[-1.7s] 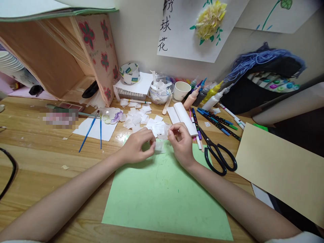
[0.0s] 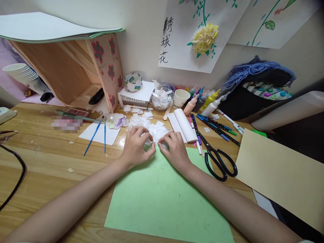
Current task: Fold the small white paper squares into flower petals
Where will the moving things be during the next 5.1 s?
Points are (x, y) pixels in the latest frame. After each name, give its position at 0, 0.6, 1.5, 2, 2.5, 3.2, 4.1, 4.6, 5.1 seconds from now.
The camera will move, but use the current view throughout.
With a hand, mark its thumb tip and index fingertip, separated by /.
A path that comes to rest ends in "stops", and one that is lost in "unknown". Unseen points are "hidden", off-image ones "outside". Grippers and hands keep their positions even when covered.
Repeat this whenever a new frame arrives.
small white paper square: hidden (158, 138) (157, 141) stops
right hand: (160, 143)/(159, 144) (159, 142)/(158, 135) (160, 142)/(158, 143) (159, 143)/(158, 144) (160, 142)/(160, 143) (160, 144)/(160, 145) (160, 143)/(159, 136) (160, 142)/(161, 143) (160, 141)/(159, 143)

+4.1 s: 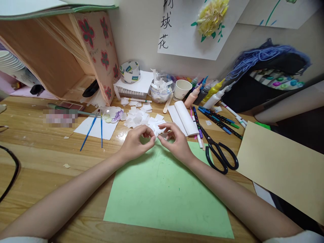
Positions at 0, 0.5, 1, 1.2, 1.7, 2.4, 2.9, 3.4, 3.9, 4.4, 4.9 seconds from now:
left hand: (154, 138)/(153, 138) (156, 137)/(154, 138) (155, 139)/(155, 135) (154, 138)/(154, 135) (153, 137)/(153, 137) (156, 138)/(157, 138) (154, 138)/(155, 138) (155, 139)/(155, 139) (154, 138)/(156, 138) (154, 139)/(155, 139) (157, 140)/(157, 133)
right hand: (159, 137)/(158, 130) (159, 136)/(160, 137) (159, 135)/(158, 138) (159, 135)/(157, 139) (159, 137)/(155, 141) (159, 136)/(159, 136) stops

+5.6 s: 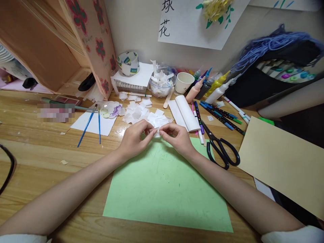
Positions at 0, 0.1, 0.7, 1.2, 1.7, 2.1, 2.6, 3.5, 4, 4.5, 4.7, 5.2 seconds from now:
small white paper square: (157, 133) (157, 133) (158, 133) (158, 133) (159, 133) (157, 135) (156, 134) (158, 130) (158, 133) (158, 128) (159, 127) (163, 124)
left hand: (156, 132)/(152, 134) (155, 131)/(152, 134) (156, 132)/(153, 134) (156, 132)/(153, 134) (157, 135)/(156, 133) (155, 134)/(154, 135) (152, 133)/(152, 134) (152, 132)/(150, 135) (158, 135)/(151, 137) (152, 128)/(149, 136) (150, 127)/(148, 136) (154, 129)/(149, 137)
right hand: (159, 132)/(158, 132) (159, 132)/(158, 132) (159, 132)/(159, 133) (159, 132)/(158, 133) (159, 132)/(160, 133) (157, 134)/(158, 135) (159, 133)/(161, 134) (162, 129)/(164, 132) (159, 133)/(160, 136) (164, 128)/(165, 133) (166, 126)/(167, 131) (167, 124)/(169, 129)

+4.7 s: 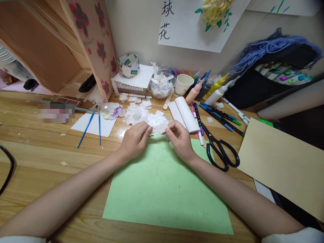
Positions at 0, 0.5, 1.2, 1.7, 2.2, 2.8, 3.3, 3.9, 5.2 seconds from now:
left hand: (150, 128)/(149, 137) (154, 130)/(149, 138) (155, 131)/(154, 130) (155, 131)/(153, 130) (155, 132)/(155, 133) (155, 133)/(155, 134) stops
right hand: (166, 127)/(167, 133) (167, 125)/(169, 130) (159, 131)/(157, 136) (159, 132)/(159, 134) (158, 133)/(156, 134) (157, 134)/(156, 134) (158, 133)/(157, 135) (159, 133)/(159, 136) (158, 134)/(158, 137)

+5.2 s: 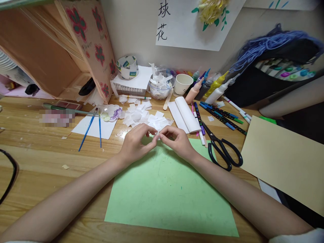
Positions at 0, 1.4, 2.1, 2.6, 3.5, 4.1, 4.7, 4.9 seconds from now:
small white paper square: (158, 136) (160, 131) (157, 138) (157, 139) (158, 137) (147, 68) hidden hidden
left hand: (156, 137)/(155, 136) (154, 136)/(153, 138) (153, 137)/(148, 144) (154, 140)/(149, 146) (156, 137)/(154, 143) (151, 77)/(156, 76) (148, 130)/(147, 129) (148, 128)/(148, 130)
right hand: (159, 135)/(158, 138) (164, 131)/(165, 135) (161, 136)/(163, 138) (157, 137)/(160, 141) (157, 133)/(160, 142) (165, 126)/(160, 135) (160, 133)/(156, 129) (159, 133)/(156, 132)

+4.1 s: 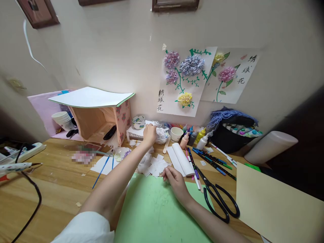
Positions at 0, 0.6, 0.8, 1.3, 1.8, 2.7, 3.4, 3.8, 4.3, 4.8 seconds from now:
left hand: (156, 130)/(159, 129) (152, 171)/(152, 170) (152, 169)/(152, 170) (157, 174)/(159, 177) (159, 178)/(160, 179) (155, 174)/(155, 178) (157, 177)/(156, 179) (158, 178)/(156, 179) (153, 173)/(152, 174) (150, 166)/(150, 169)
right hand: (165, 168)/(162, 176) (162, 174)/(158, 170) (161, 174)/(158, 173) (160, 174)/(161, 174) (161, 174)/(162, 175) (161, 176)/(163, 178) (160, 176)/(161, 178) (161, 177)/(161, 178) (163, 177)/(164, 177) (163, 175)/(165, 174)

